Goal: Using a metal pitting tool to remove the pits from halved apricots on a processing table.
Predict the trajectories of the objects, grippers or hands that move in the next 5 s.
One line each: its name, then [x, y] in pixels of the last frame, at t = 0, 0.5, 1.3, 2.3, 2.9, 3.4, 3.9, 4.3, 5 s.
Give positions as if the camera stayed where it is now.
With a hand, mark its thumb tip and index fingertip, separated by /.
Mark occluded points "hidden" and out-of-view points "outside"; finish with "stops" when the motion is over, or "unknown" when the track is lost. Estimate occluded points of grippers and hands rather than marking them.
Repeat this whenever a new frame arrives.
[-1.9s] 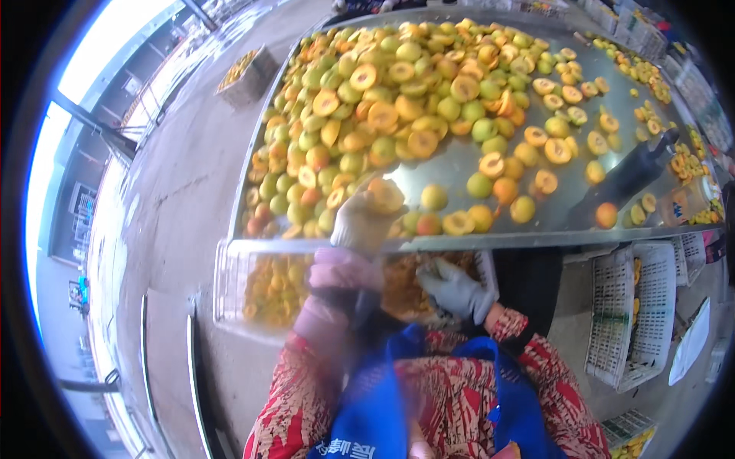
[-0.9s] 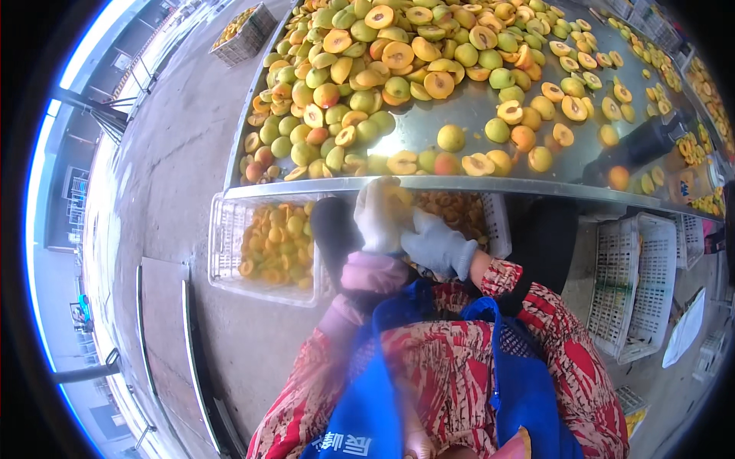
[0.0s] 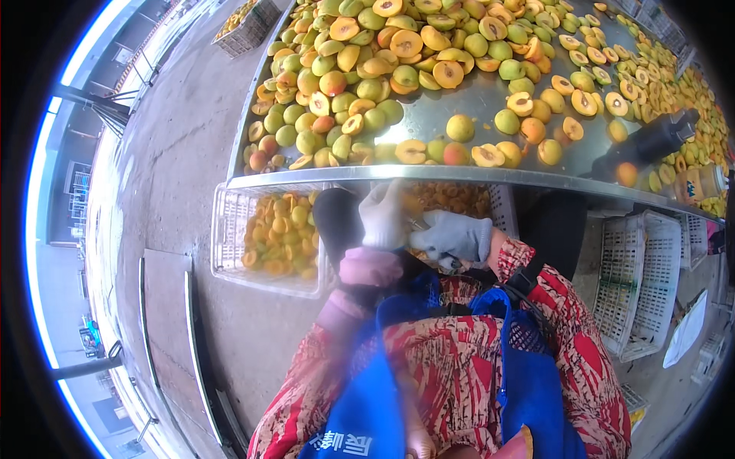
metal pitting tool: [418, 226] [410, 226] [435, 229] [427, 199] [439, 220] [435, 214] [430, 208] [426, 203] [454, 220]
yellow apricot half: [407, 204] [401, 202] [286, 209] hidden hidden hidden hidden hidden hidden
yellow apricot half: hidden hidden hidden [398, 176] [323, 183] [405, 166] [410, 161] [411, 178] [335, 181]
left hand: [394, 182]/[402, 188] [394, 183]/[405, 189] [268, 187]/[295, 176] [381, 158]/[397, 161] [298, 164]/[320, 159] [383, 164]/[400, 163] [395, 149]/[400, 140] [387, 160]/[408, 160] [323, 169]/[316, 163]
right hand: [408, 242]/[408, 244] [406, 245]/[412, 246] [431, 237]/[430, 238] [421, 212]/[427, 193] [435, 235]/[438, 218] [419, 216]/[410, 188] [430, 207]/[424, 187] [426, 213]/[431, 197] [451, 235]/[455, 226]

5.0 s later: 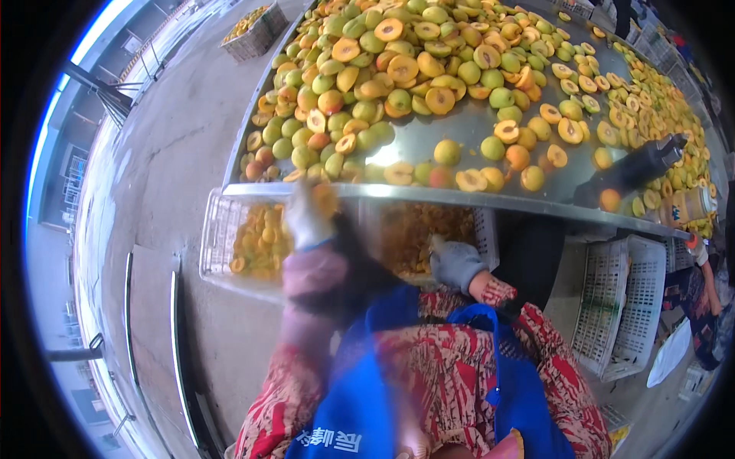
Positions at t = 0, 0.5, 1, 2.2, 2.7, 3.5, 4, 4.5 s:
metal pitting tool: [435, 243] [434, 237] [466, 192] [396, 239] [382, 233] [385, 230] [388, 240] [390, 244]
orange-yellow apricot half: hidden [421, 103] [430, 147] [373, 226] [375, 225] [377, 226] [377, 221] [381, 230]
left hand: [313, 188]/[307, 182] [431, 105]/[412, 93] [431, 138]/[424, 129] [358, 209]/[373, 204] [355, 212]/[367, 206] [353, 210]/[372, 206] [361, 208]/[367, 203] [365, 208]/[371, 205]
right hand: [432, 257]/[436, 248] [437, 254]/[433, 243] [457, 206]/[452, 192] [395, 256]/[396, 247] [381, 246]/[386, 238] [385, 246]/[391, 243] [380, 250]/[384, 248] [383, 260]/[383, 250]

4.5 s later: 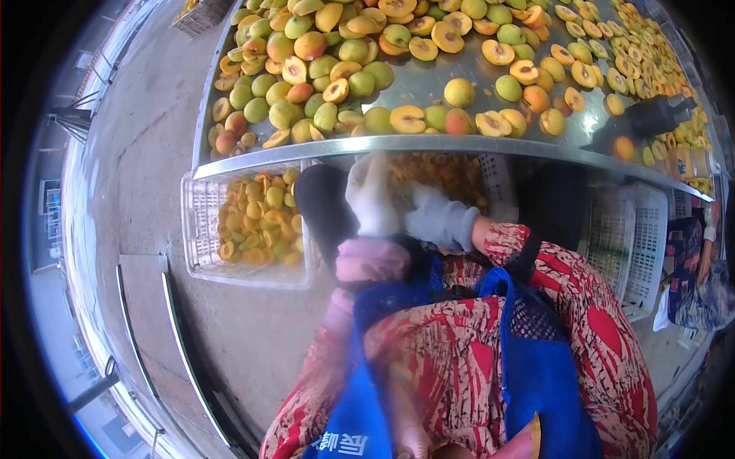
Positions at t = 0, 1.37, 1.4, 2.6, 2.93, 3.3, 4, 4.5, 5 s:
metal pitting tool: [408, 199] [408, 204] [400, 207] [429, 246] [454, 207] [447, 198] [462, 190] [463, 190] [491, 165]
orange-yellow apricot half: [397, 184] [398, 181] [389, 184] [428, 174] [441, 171] [350, 133] hidden hidden hidden
left hand: [376, 159]/[382, 155] [391, 153]/[395, 160] [385, 154]/[391, 161] [448, 195]/[446, 187] [456, 154]/[452, 148] [345, 122]/[323, 105] [253, 130]/[236, 125] [371, 58]/[350, 38] [458, 55]/[455, 43]
right hand: [403, 218]/[399, 206] [406, 215]/[403, 215] [404, 220]/[402, 222] [443, 248]/[443, 248] [461, 225]/[457, 223] [452, 216]/[452, 212] [460, 205]/[458, 205] [457, 231]/[450, 205] [477, 173]/[472, 163]

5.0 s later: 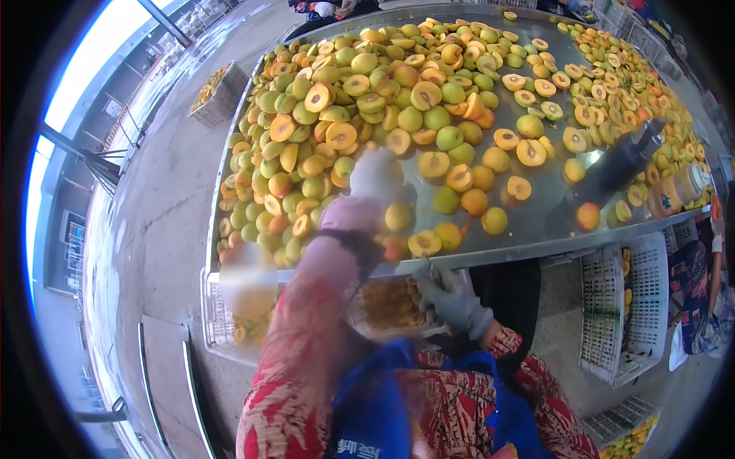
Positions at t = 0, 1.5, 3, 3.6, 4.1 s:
metal pitting tool: [432, 275] [369, 305] [376, 320] [403, 305] [435, 281]
orange apricot half: hidden [354, 294] [378, 293] hidden hidden
yellow apricot half with pit: [433, 164] [433, 164] [433, 164] [433, 164] [416, 173]
left hand: [399, 175]/[397, 162] [338, 283]/[350, 275] [343, 269]/[368, 271] [386, 184]/[378, 174] [420, 182]/[416, 166]
right hand: [416, 286]/[415, 276] [361, 314]/[372, 306] [378, 335]/[385, 340] [405, 324]/[406, 323] [422, 299]/[416, 283]

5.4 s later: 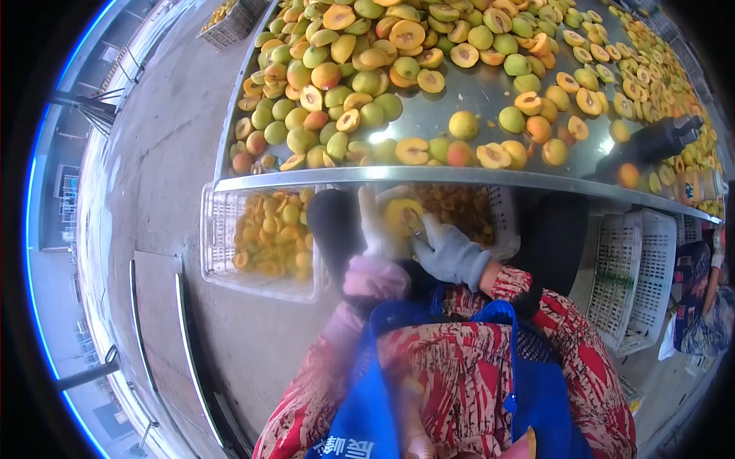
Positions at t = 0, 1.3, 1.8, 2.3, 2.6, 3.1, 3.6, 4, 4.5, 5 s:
metal pitting tool: [416, 226] [420, 228] [428, 236] [450, 233] [445, 226] [487, 180] [424, 193] [412, 217] stops
yellow apricot half with pit: [402, 216] [406, 206] [423, 211] hidden hidden hidden hidden hidden hidden hidden
yellow apricot half: [431, 80] [431, 80] [431, 80] [431, 80] [431, 80] [417, 134] [401, 195] [400, 207] [401, 209] [399, 213]
left hand: [364, 190]/[405, 192] [385, 182]/[403, 186] [423, 195]/[428, 203] [326, 172]/[311, 160] [405, 99]/[391, 89] [454, 104]/[449, 90] [378, 183]/[400, 180] [387, 195]/[399, 185] [389, 194]/[399, 186] [375, 185]/[396, 189]
right hand: [418, 239]/[425, 226] [411, 239]/[410, 233] [427, 253]/[436, 256] [443, 255]/[439, 239] [446, 241]/[438, 222] [478, 193]/[471, 184] [417, 212]/[419, 203] [409, 231]/[416, 221] [406, 227]/[413, 222] [409, 234]/[414, 226]

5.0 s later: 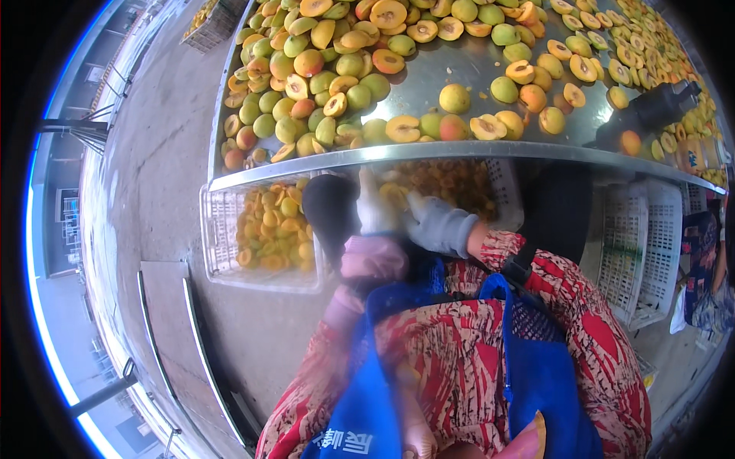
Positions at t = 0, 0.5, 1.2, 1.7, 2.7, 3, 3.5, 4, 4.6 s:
metal pitting tool: [404, 203] [411, 207] [408, 215] [410, 216] [451, 201] [490, 152] [549, 72] [517, 84] [461, 108]
yellow apricot half: [393, 196] [398, 189] [394, 200] [401, 196] [391, 175] hidden hidden hidden hidden
round yellow apricot half: [551, 120] [551, 120] [551, 120] [551, 120] [551, 120] [551, 120] [550, 123] [529, 127] [529, 127]
round orange apricot half: [533, 98] [533, 98] [533, 98] [533, 98] [533, 98] [533, 98] [535, 96] [489, 101] [489, 101]
left hand: [365, 170]/[387, 172] [375, 169]/[397, 172] [358, 172]/[393, 176] [374, 170]/[402, 181] [360, 148]/[384, 151] [406, 150]/[415, 144] [237, 190]/[227, 192] [331, 90]/[318, 78] [421, 117]/[442, 112]
right hand: [405, 217]/[410, 208] [406, 223]/[409, 215] [405, 228]/[406, 233] [415, 233]/[425, 239] [446, 213]/[443, 197] [426, 203]/[419, 182] [544, 80]/[551, 75] [561, 56]/[564, 47] [446, 122]/[445, 112]

